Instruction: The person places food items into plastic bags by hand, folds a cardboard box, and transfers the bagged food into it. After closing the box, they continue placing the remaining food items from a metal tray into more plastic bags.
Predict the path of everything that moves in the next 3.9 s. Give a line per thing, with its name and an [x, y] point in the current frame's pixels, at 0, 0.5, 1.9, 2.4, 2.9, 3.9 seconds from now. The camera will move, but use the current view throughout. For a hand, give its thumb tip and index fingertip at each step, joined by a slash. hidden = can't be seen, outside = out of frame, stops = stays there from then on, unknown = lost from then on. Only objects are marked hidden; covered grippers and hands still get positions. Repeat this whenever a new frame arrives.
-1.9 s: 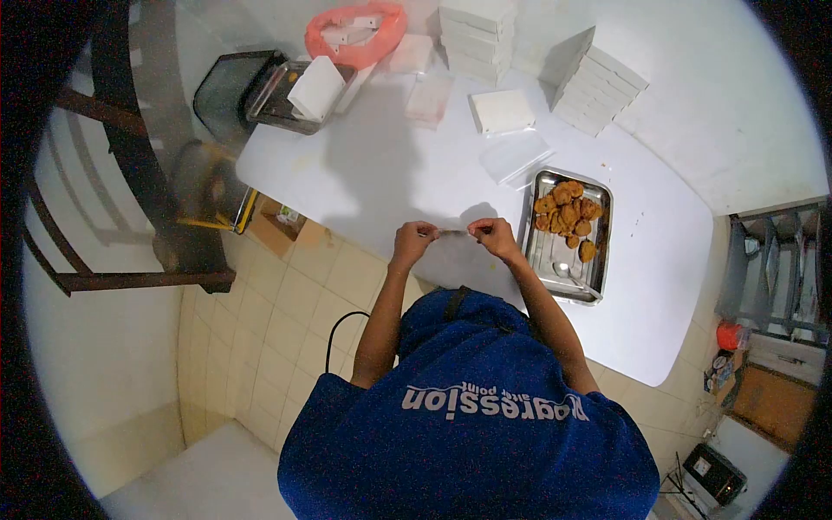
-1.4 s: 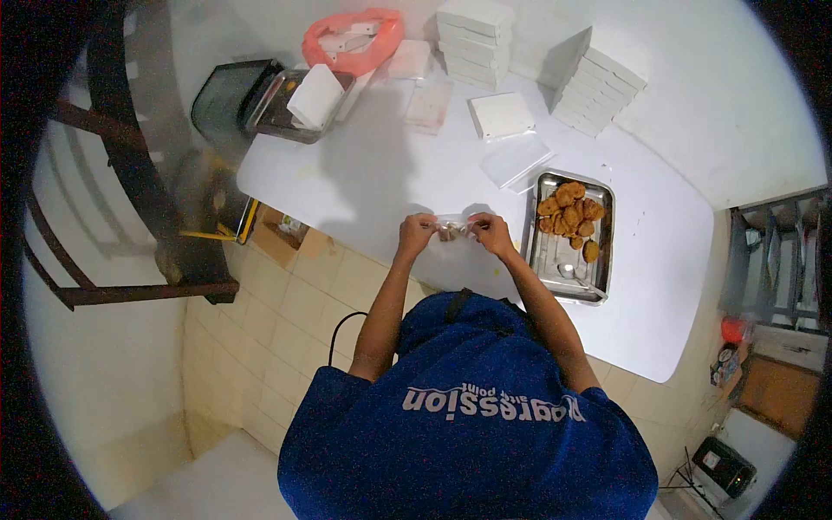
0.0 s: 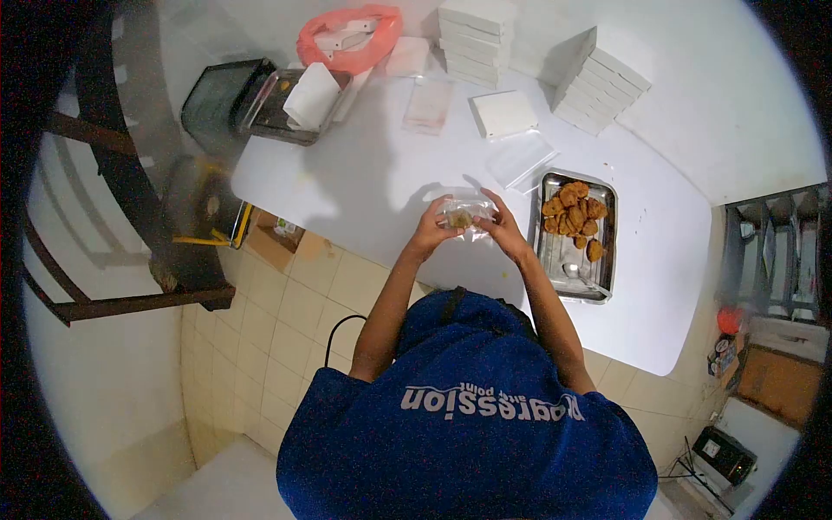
clear plastic bag of fried food: [464, 217] [463, 213] [463, 221] [468, 224] [467, 223] [536, 252]
left hand: [464, 228]/[454, 196] [458, 218]/[447, 193] [464, 224]/[461, 214] [461, 218]/[463, 222] [461, 229]/[464, 207] [518, 133]/[516, 98]
right hand: [477, 215]/[483, 187] [477, 213]/[484, 192] [475, 221]/[473, 212] [486, 214]/[480, 208] [483, 219]/[479, 208] [535, 243]/[521, 240]

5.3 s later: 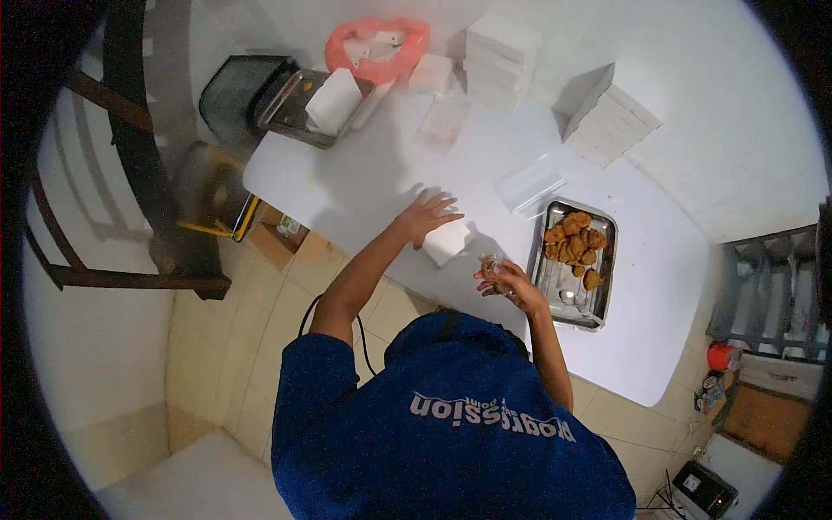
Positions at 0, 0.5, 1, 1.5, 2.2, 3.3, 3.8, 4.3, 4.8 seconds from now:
clear plastic bag of fried food: [490, 269] [479, 252] [478, 260] [472, 257] [480, 252] [436, 246] [445, 242] [513, 206] [501, 220]
white cardboard food box: [445, 239] [444, 225] [433, 222] [443, 231] [426, 240] [425, 239] [424, 238] [437, 230] [434, 220]
left hand: [417, 245]/[461, 210] [447, 250]/[436, 210] [444, 244]/[414, 213] [449, 241]/[418, 219] [403, 211]/[405, 216] [407, 211]/[407, 213] [410, 214]/[407, 213] [454, 256]/[442, 219] [438, 256]/[444, 216]
right hand: [495, 266]/[483, 262] [478, 248]/[469, 246] [480, 242]/[468, 242] [479, 239]/[468, 237] [486, 239]/[475, 234] [442, 253]/[444, 230] [447, 249]/[443, 238] [514, 204]/[514, 195] [464, 226]/[471, 205]

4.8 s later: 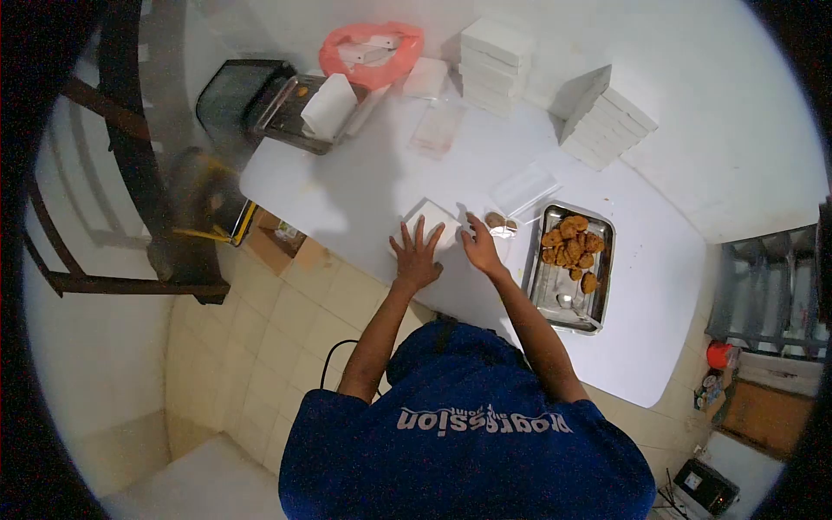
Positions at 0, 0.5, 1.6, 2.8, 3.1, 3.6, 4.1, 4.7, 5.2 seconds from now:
white cardboard food box: [432, 227] [431, 234] [427, 240] [435, 237] [435, 236] [433, 232] [445, 218] [500, 165] [499, 53]
left hand: [437, 262]/[442, 222] [441, 247]/[433, 209] [408, 257]/[407, 262] [420, 257]/[409, 255] [420, 255]/[408, 253] [418, 255]/[402, 245] [425, 238]/[411, 226] [419, 260]/[412, 247] [411, 264]/[406, 252]
right hand: [462, 231]/[469, 210] [458, 240]/[458, 216] [452, 232]/[454, 222] [463, 233]/[469, 222] [462, 240]/[466, 228] [465, 230]/[468, 230] [484, 228]/[482, 222] [527, 168]/[521, 169] [537, 53]/[530, 56]

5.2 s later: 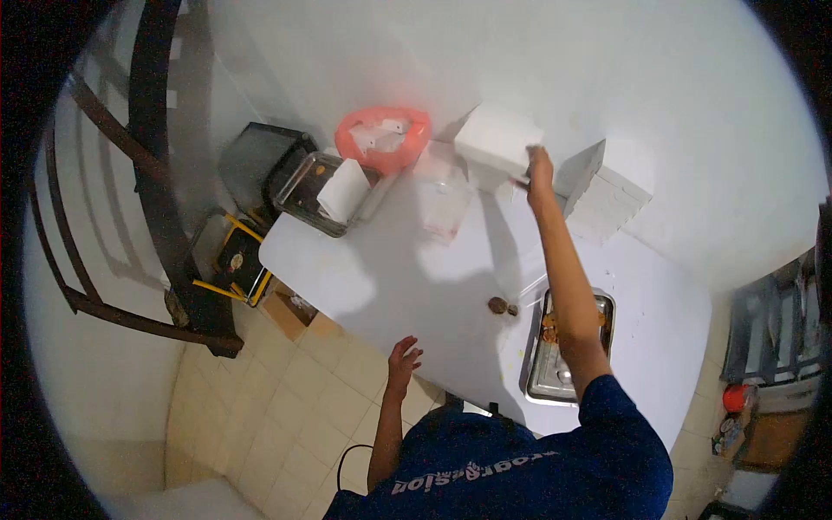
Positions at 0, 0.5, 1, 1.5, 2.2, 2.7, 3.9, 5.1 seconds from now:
white cardboard food box: [498, 140] [496, 118] stops
left hand: [416, 346]/[411, 335] [432, 327]/[427, 311] [471, 320]/[468, 299] [431, 341]/[423, 318] [380, 272]/[391, 259] [343, 249]/[359, 244] [393, 282]/[380, 238] [474, 379]/[447, 327]
right hand: [531, 142]/[525, 144] [462, 278]/[461, 270] [473, 306]/[466, 291] [426, 343]/[424, 317] [397, 261]/[401, 253] [361, 231]/[368, 229] [422, 221]/[385, 214] [449, 286]/[400, 259]

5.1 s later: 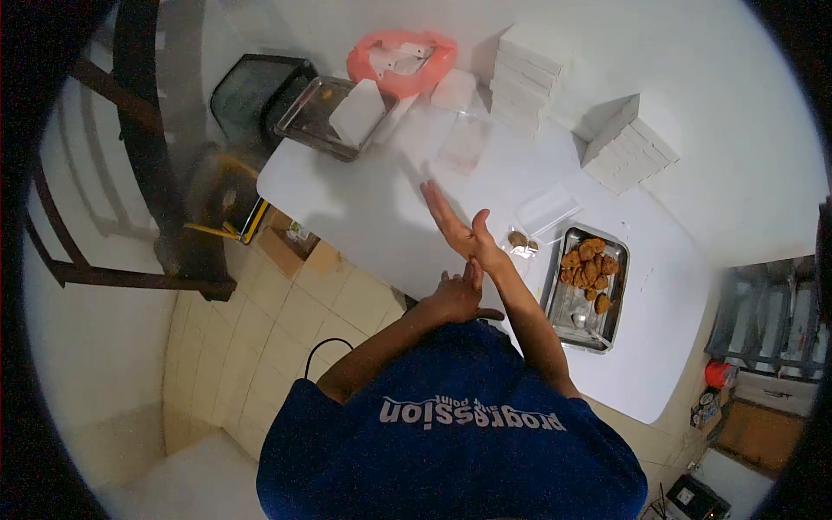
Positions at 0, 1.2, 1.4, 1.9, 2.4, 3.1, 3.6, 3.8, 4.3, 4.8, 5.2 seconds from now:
white cardboard food box: [400, 61] [400, 61] [400, 61] [400, 61] [400, 61] [400, 61] [400, 61] [404, 58] [395, 55] [396, 142] [423, 164]
left hand: [499, 315]/[472, 258] [401, 214]/[411, 194] [369, 183]/[387, 162] [380, 181]/[375, 153] [383, 184]/[382, 162] [401, 199]/[411, 184] [368, 129]/[385, 129] [357, 138]/[375, 136] [333, 147]/[347, 143] [381, 140]/[369, 124] [417, 169]/[394, 143]
right hand: [494, 213]/[434, 181] [423, 203]/[388, 199] [407, 189]/[368, 190] [398, 175]/[348, 174] [398, 164]/[365, 160] [409, 123]/[403, 132] [382, 118]/[383, 96] [392, 70]/[389, 47] [394, 57]/[402, 42] [446, 131]/[436, 130] [465, 163]/[466, 153]

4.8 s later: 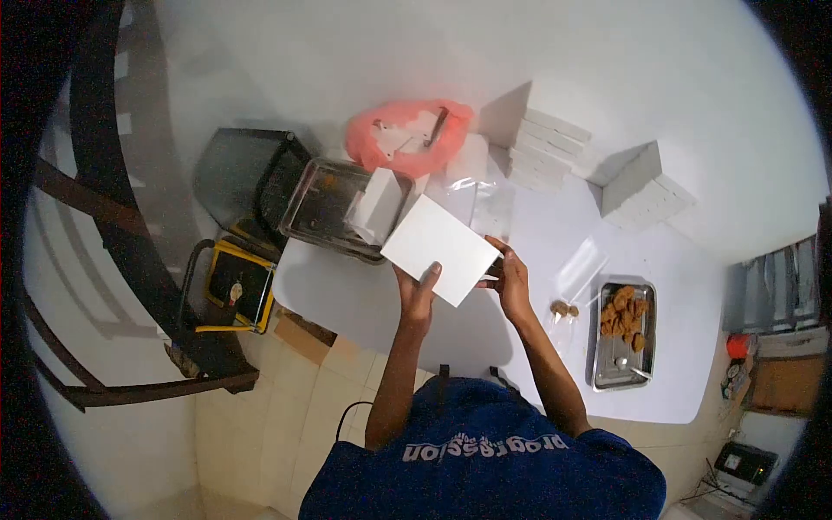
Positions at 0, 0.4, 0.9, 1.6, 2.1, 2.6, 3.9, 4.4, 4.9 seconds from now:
white cardboard food box: [439, 248] [481, 277] [503, 302] [484, 325] [476, 316] [469, 314] [484, 315] [470, 336] [516, 337]
left hand: [438, 265]/[412, 239] [492, 301]/[458, 272] [522, 327]/[477, 304] [474, 344]/[460, 344] [460, 333]/[451, 332] [451, 333]/[448, 333] [467, 333]/[449, 317] [477, 334]/[456, 314] [532, 382]/[519, 326]
right hand: [508, 247]/[487, 237] [542, 290]/[528, 265] [570, 325]/[566, 283] [526, 333]/[530, 306] [543, 314]/[524, 306] [530, 316]/[521, 312] [520, 332]/[520, 314] [510, 354]/[507, 343] [532, 324]/[503, 322]

